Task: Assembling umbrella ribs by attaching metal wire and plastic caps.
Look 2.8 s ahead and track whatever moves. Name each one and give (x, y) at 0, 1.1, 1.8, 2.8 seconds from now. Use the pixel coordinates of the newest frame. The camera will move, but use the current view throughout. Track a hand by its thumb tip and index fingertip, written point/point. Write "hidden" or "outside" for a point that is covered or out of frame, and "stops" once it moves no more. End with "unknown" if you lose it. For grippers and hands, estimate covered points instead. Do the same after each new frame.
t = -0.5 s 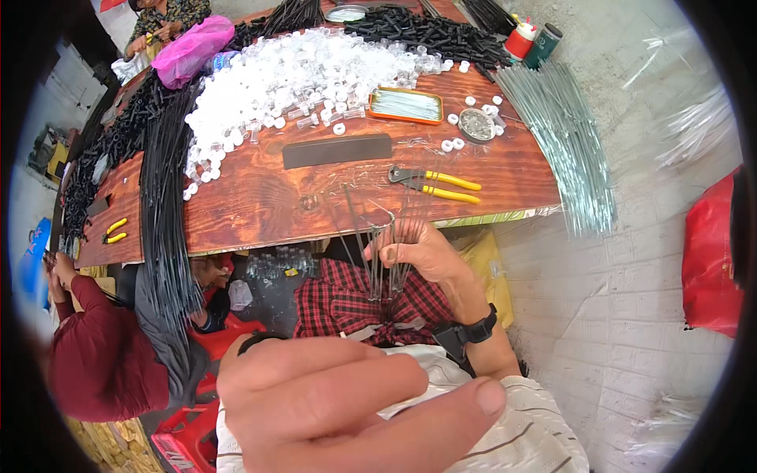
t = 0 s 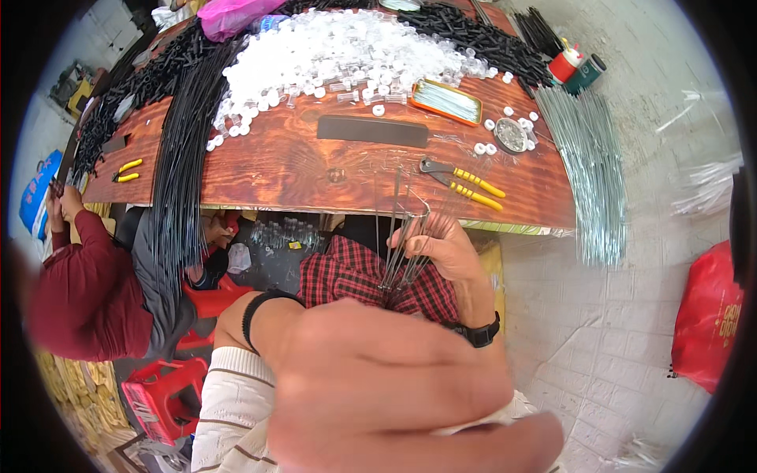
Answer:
bunch of metal umbrella ribs on a wire: (402, 245) (418, 228) (416, 235) (375, 238)
clear plastic runner cap: hidden hidden (371, 89) (368, 204)
left hand: (517, 450)/(552, 432) (374, 103)/(368, 96) (368, 100)/(367, 91) (354, 192)/(364, 181)
right hand: (410, 244)/(409, 241) (414, 239)/(415, 238) (405, 242)/(406, 240) (374, 243)/(367, 237)

